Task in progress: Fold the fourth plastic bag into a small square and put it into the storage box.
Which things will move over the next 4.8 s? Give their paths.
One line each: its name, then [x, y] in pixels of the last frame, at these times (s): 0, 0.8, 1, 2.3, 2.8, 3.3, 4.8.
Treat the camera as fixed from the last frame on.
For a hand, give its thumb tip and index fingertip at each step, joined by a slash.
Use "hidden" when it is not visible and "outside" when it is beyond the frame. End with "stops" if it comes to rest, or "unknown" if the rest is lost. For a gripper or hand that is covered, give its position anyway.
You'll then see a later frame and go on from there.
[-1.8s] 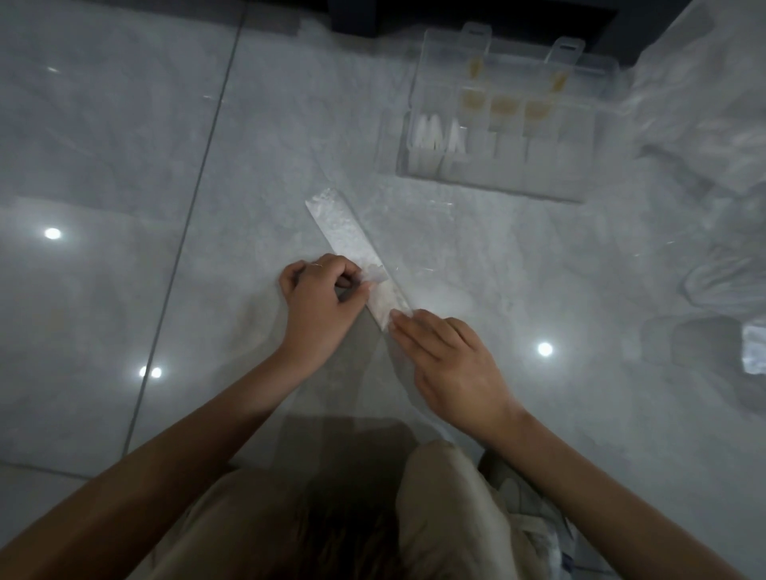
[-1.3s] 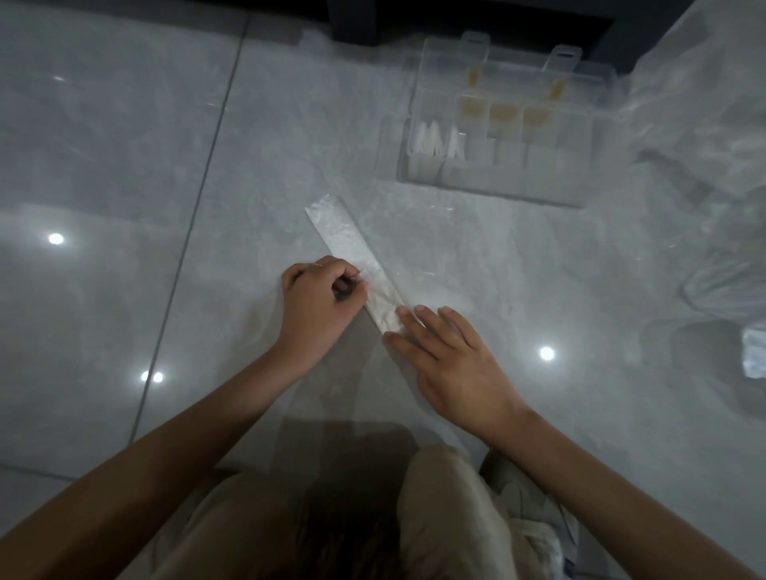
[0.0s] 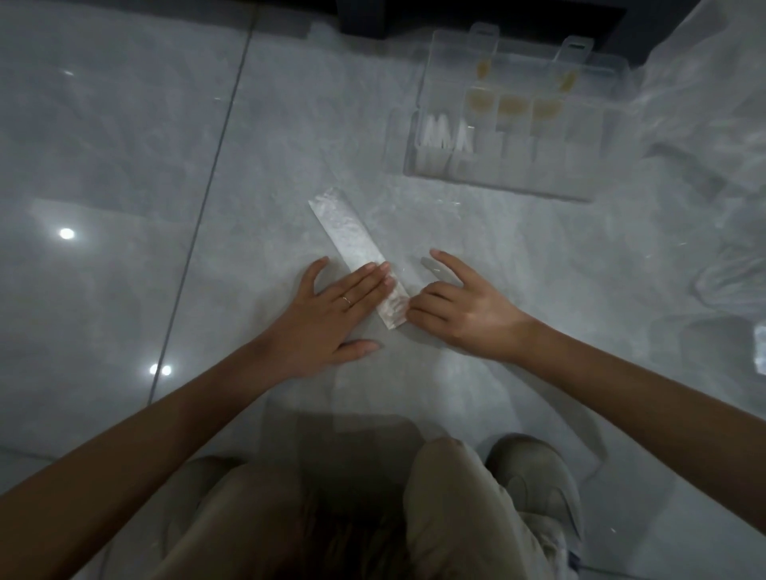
folded translucent plastic bag: [360, 258] [368, 239] [368, 237] [364, 226] [365, 223] [364, 223] [359, 235]
left hand: [379, 334]/[384, 274] [363, 267]/[355, 290] [364, 259]/[349, 285] [344, 229]/[331, 251] [363, 234]/[343, 239] [389, 262]/[355, 232] [360, 326]/[357, 266]
right hand: [427, 290]/[427, 303] [391, 253]/[388, 256] [386, 237]/[384, 243] [390, 192]/[386, 190] [391, 193]/[385, 193] [390, 191]/[386, 187] [356, 211]/[366, 198]

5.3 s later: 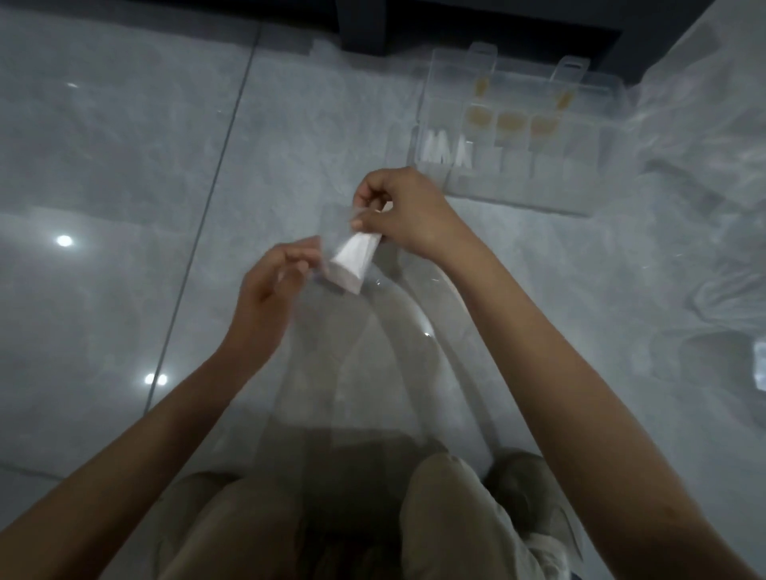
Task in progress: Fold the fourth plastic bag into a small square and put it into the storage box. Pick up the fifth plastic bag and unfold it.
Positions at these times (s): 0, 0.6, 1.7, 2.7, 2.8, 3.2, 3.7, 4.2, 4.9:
folded translucent plastic bag: [349, 251] [371, 265] [406, 280] [402, 274] [408, 270] [400, 268] [404, 255] [427, 231] [477, 150]
left hand: [320, 257]/[327, 245] [372, 269]/[368, 254] [390, 278]/[410, 275] [402, 294]/[392, 277] [405, 300]/[393, 278] [390, 234]/[398, 257] [416, 233]/[408, 250] [386, 255]/[392, 253] [407, 293]/[419, 282]
right hand: [355, 228]/[355, 214] [381, 271]/[390, 262] [423, 272]/[406, 268] [417, 248]/[407, 269] [427, 243]/[415, 261] [412, 242]/[404, 259] [423, 238]/[411, 251] [441, 218]/[451, 231] [479, 132]/[485, 138]

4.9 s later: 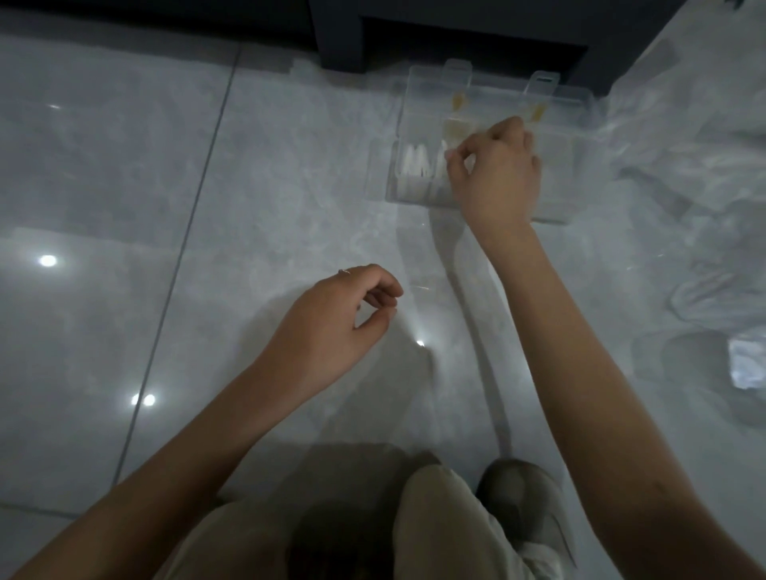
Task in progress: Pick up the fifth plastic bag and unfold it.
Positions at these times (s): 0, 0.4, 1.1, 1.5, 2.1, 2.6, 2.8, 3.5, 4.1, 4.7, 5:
clear plastic bag: [668, 108] [668, 108] [724, 122] [443, 270] [379, 312] [394, 322] [410, 315] [360, 290] [368, 296] [382, 286] [393, 323]
left hand: [390, 306]/[402, 295] [407, 314]/[422, 305] [428, 322]/[443, 310] [427, 317]/[399, 264] [339, 267]/[365, 298] [314, 266]/[298, 247] [382, 323]/[366, 272] [306, 261]/[329, 268] [255, 253]/[266, 257] [251, 275]/[249, 246] [299, 265]/[300, 232]
right hand: [456, 146]/[463, 151] [528, 192]/[527, 168] [650, 189]/[632, 168] [400, 359]/[386, 341] [447, 288]/[452, 280] [488, 267]/[481, 280] [484, 262]/[469, 277] [412, 305]/[420, 249] [467, 268]/[471, 277] [511, 254]/[520, 258] [471, 253]/[482, 257]

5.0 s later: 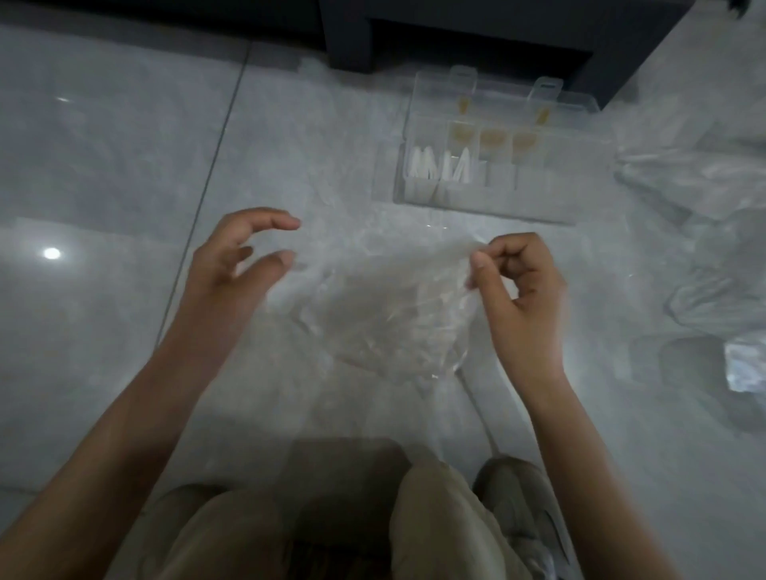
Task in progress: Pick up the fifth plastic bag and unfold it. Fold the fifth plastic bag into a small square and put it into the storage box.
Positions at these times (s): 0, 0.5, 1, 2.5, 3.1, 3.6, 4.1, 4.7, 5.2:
clear plastic bag: [395, 313] [350, 363] [340, 350] [364, 232] [364, 252] [366, 297] [365, 302] [382, 299] [368, 300]
left hand: [304, 257]/[306, 225] [334, 241]/[341, 249] [307, 237]/[318, 234] [334, 296]/[325, 279] [217, 263]/[217, 245] [317, 317]/[339, 277] [307, 330]/[307, 286] [378, 300]/[365, 244] [313, 299]/[281, 243]
right hand: [472, 250]/[483, 254] [420, 263]/[401, 275] [356, 323]/[374, 304] [424, 282]/[416, 289] [467, 306]/[472, 330] [461, 310]/[452, 301] [406, 295]/[434, 253] [412, 279]/[425, 239] [446, 286]/[479, 246]

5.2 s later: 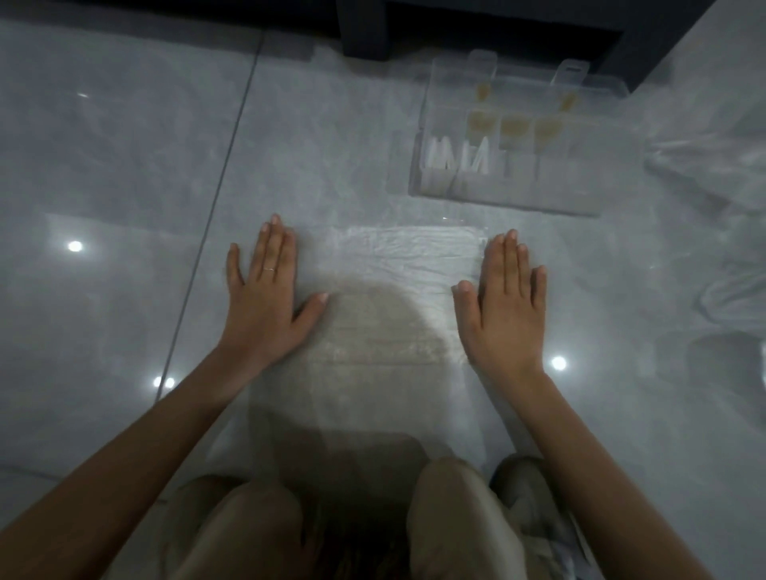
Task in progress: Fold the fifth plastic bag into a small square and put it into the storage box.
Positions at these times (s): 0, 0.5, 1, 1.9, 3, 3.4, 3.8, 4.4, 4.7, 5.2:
left hand: [328, 294]/[296, 237] [339, 360]/[328, 299] [349, 343]/[357, 338] [317, 305]/[319, 295] [340, 283]/[343, 258] [388, 316]/[388, 271] [391, 319]/[384, 270] [372, 327]/[326, 256] [435, 324]/[445, 281] [354, 340]/[349, 287]
right hand: [463, 282]/[497, 239] [492, 318]/[517, 271] [404, 365]/[416, 301] [461, 310]/[451, 284] [464, 262]/[472, 266] [465, 260]/[474, 265] [419, 297]/[428, 257] [456, 304]/[475, 260] [459, 303]/[477, 259] [465, 303]/[482, 257]

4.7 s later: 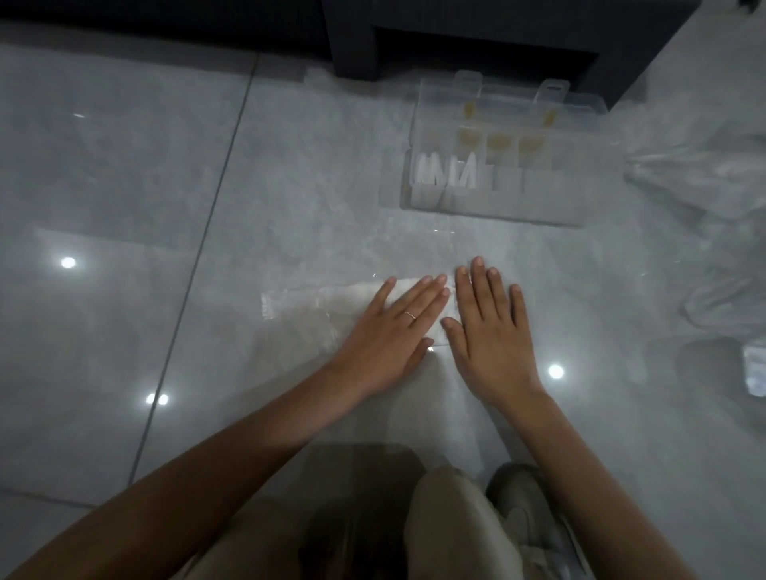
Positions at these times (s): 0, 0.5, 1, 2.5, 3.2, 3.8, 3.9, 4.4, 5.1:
clear plastic bag: [373, 316] [375, 315] [374, 312] [384, 298] [383, 298] [381, 297] [382, 297] [373, 296] [373, 297]
left hand: [428, 334]/[437, 292] [348, 351]/[343, 299] [366, 344]/[376, 335] [340, 297]/[338, 280] [334, 282]/[329, 294] [329, 284]/[327, 290] [329, 285]/[327, 291] [421, 334]/[424, 289] [407, 337]/[396, 288]
right hand: [450, 313]/[467, 270] [456, 313]/[472, 268] [462, 332]/[442, 315] [455, 281]/[461, 283] [454, 265]/[460, 282] [460, 263]/[472, 277] [459, 263]/[473, 277] [460, 266]/[471, 281] [419, 308]/[437, 261]

